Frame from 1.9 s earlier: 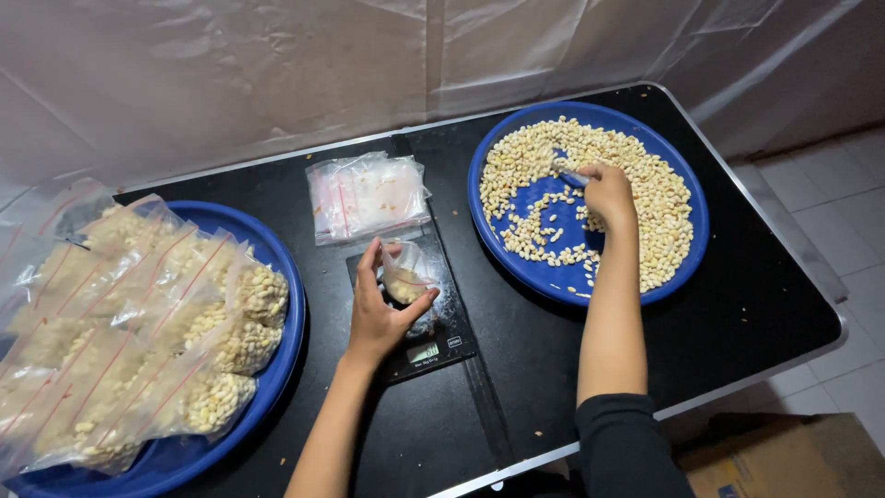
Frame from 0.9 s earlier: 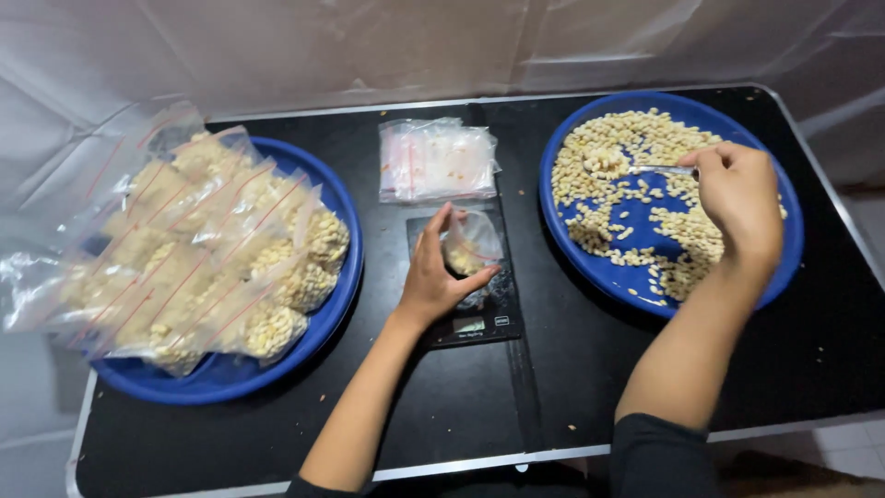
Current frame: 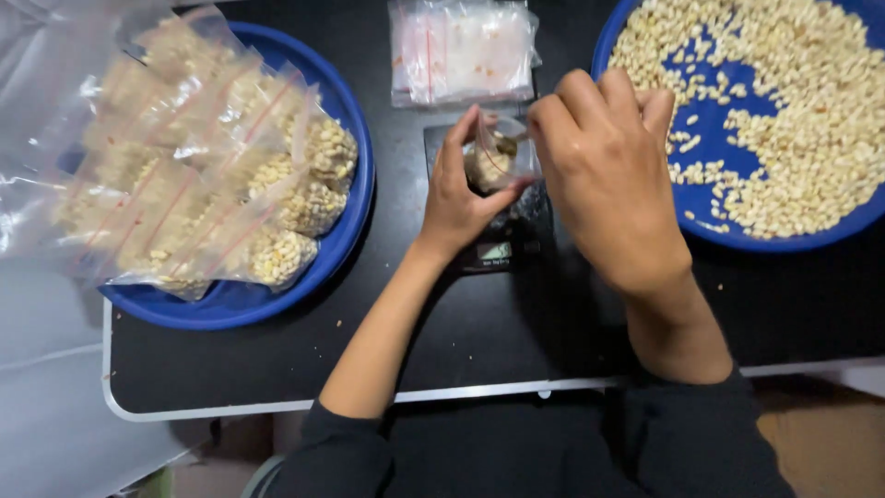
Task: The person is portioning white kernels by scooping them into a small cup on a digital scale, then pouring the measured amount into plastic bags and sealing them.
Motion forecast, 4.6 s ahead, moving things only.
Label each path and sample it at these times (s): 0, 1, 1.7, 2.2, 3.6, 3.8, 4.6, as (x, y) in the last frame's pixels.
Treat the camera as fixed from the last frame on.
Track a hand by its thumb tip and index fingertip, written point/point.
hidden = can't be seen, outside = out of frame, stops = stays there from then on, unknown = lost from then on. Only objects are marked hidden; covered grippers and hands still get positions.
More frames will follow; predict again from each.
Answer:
metal spoon: (520, 138) (833, 67) (718, 87) (725, 84) (565, 125) (552, 128) outside
left hand: (530, 184)/(475, 110) (517, 167)/(473, 103) (519, 180)/(476, 105) (524, 190)/(484, 106) (526, 194)/(481, 105) (526, 192)/(484, 107) (520, 188)/(481, 104)
right hand: (537, 115)/(544, 133) outside (737, 90)/(724, 83) (776, 73)/(757, 77) (586, 123)/(621, 109) (565, 129)/(592, 127) outside

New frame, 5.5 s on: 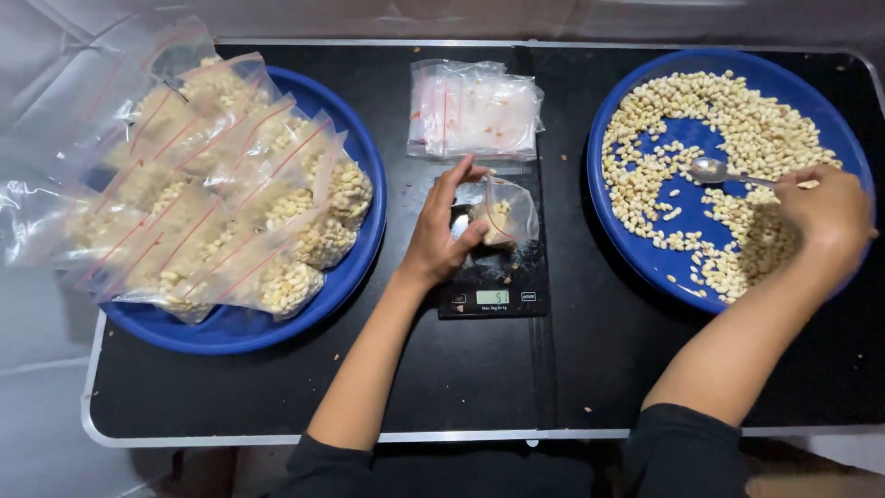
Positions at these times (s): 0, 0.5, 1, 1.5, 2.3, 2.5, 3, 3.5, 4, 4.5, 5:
metal spoon: (744, 178) (710, 185) (673, 185) (710, 167) (571, 197) (579, 177) (800, 132) (725, 143) (688, 162) (724, 148) (581, 176)
small clear zip bag of kernels: (502, 214) (502, 218) (502, 218) (498, 220) (508, 212) (498, 216) (499, 219) (488, 211) (495, 214) (506, 209) (518, 193)
left hand: (483, 223)/(473, 157) (456, 206)/(457, 155) (454, 210)/(451, 156) (527, 255)/(482, 163) (552, 246)/(492, 167) (539, 242)/(484, 167) (535, 253)/(485, 158) (516, 217)/(471, 157) (532, 228)/(492, 170) (547, 219)/(509, 166) (559, 218)/(511, 159)
right hand: (783, 187)/(782, 185) (745, 188)/(742, 186) (698, 175)/(701, 175) (739, 166)/(740, 163) (593, 201)/(594, 196) (614, 185)/(615, 191) (844, 155)/(845, 140) (757, 158)/(742, 149) (731, 156)/(705, 161) (782, 153)/(746, 149) (625, 187)/(599, 178)

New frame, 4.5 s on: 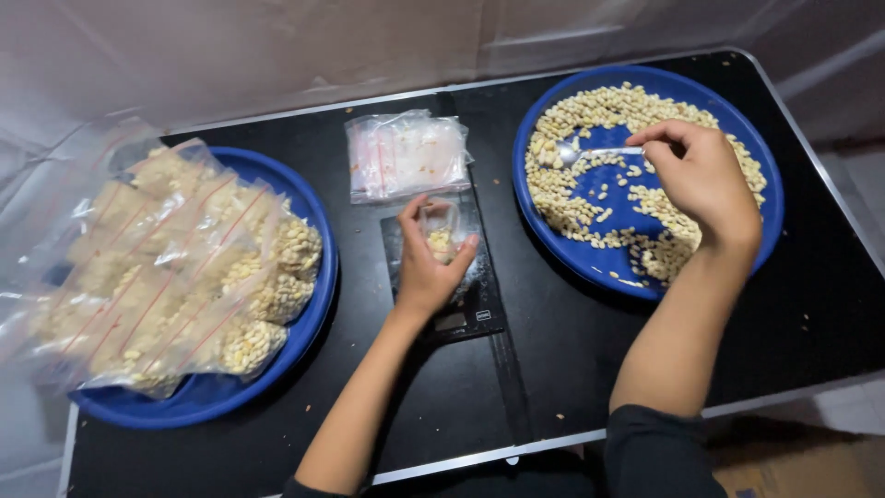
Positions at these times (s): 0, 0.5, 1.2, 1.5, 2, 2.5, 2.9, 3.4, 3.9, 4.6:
metal spoon: (608, 151) (477, 197) (680, 121) (650, 135) (618, 146) (604, 154) (623, 150) (627, 165) (690, 121) (458, 212)
small clear zip bag of kernels: (440, 237) (448, 221) (451, 233) (451, 234) stops
left hand: (473, 239)/(429, 198) (484, 236)/(432, 192) (481, 245)/(436, 190) (484, 248)/(436, 190) (486, 250)/(433, 193) (485, 250)/(432, 194) (481, 257)/(425, 197) (473, 263)/(420, 202) (479, 270)/(425, 207) (474, 264)/(420, 205)
right hand: (655, 147)/(627, 148) (517, 199)/(493, 196) (716, 134)/(703, 119) (693, 150)/(676, 133) (651, 152)/(637, 143) (633, 151)/(618, 148) (664, 147)/(645, 142) (668, 159)/(656, 160) (754, 87)/(763, 90) (464, 191)/(473, 186)

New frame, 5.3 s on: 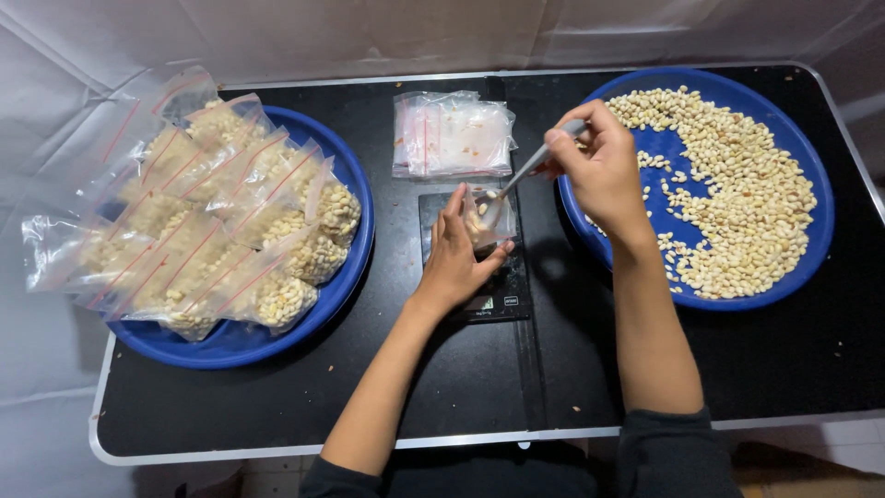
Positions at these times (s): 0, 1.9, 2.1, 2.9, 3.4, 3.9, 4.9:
metal spoon: (523, 170) (756, 146) (734, 162) (698, 180) (686, 154) (673, 140) (654, 115)
left hand: (514, 248)/(462, 184) (506, 252)/(456, 185) (505, 253)/(457, 185) (449, 207)/(450, 186) (464, 223)/(462, 199) (462, 227)/(458, 203) (461, 230)/(457, 205)
right hand: (551, 132)/(555, 128) (849, 109)/(830, 123) (795, 129)/(803, 130) (741, 179)/(739, 173) (722, 132)/(707, 132) (699, 119)/(686, 116) (680, 120)/(673, 107)

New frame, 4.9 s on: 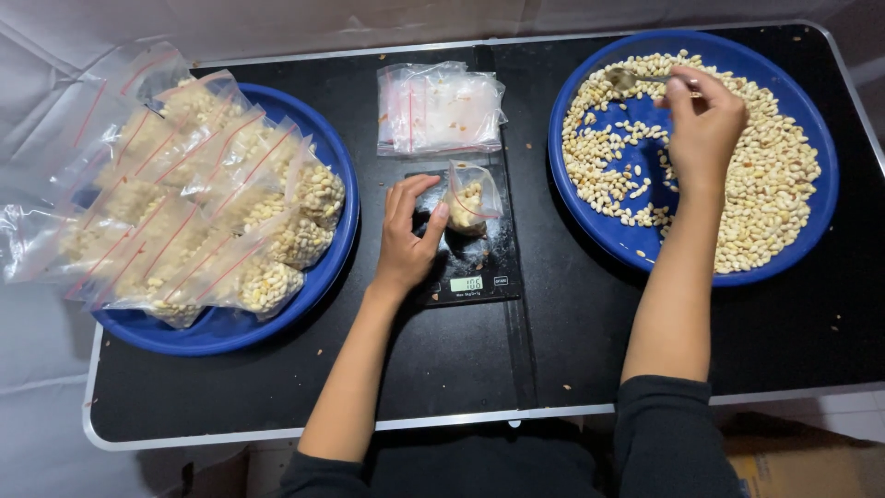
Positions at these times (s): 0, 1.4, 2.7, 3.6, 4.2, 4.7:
metal spoon: (647, 79) (703, 135) (486, 158) (511, 138) (665, 88) (645, 131)
left hand: (443, 207)/(438, 181) (444, 205)/(441, 182) (475, 228)/(442, 181) stops
right hand: (674, 84)/(667, 69) (748, 103)/(738, 101) (513, 129)/(505, 127) (556, 90)/(548, 94) (721, 50)/(707, 54) (692, 98)/(681, 93)

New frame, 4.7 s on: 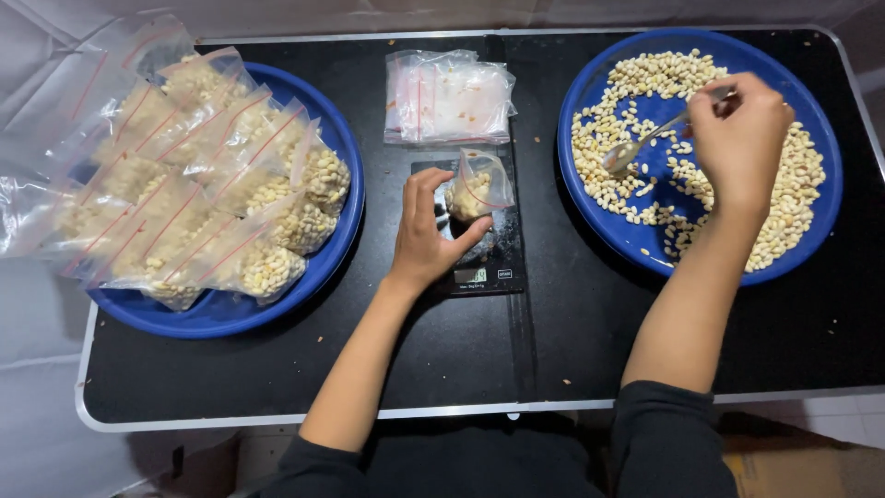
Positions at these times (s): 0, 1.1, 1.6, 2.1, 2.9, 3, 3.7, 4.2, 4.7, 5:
metal spoon: (658, 131) (656, 212) (656, 212) (656, 212) (656, 212) (656, 212) (656, 212) hidden hidden hidden
small clear zip bag of kernels: (477, 188) (473, 194) (470, 195) (467, 213) (461, 216) (460, 216) (465, 213) (464, 216) (430, 236) (288, 307)
left hand: (487, 222)/(453, 178) (438, 171)/(441, 147) (447, 164)/(449, 162) (419, 189)/(425, 187) (445, 199)/(441, 194) (444, 198)/(442, 197) (442, 198)/(440, 200) (443, 199)/(438, 199) (400, 220)/(399, 207) (249, 310)/(243, 300)
right hand: (705, 100)/(694, 94) (510, 222)/(517, 205) (497, 192)/(499, 192) (512, 192)/(511, 186) (457, 208)/(464, 198) (455, 209)/(463, 200) (485, 196)/(487, 194) (509, 193)/(508, 192) (499, 190)/(497, 192) (534, 168)/(531, 170)

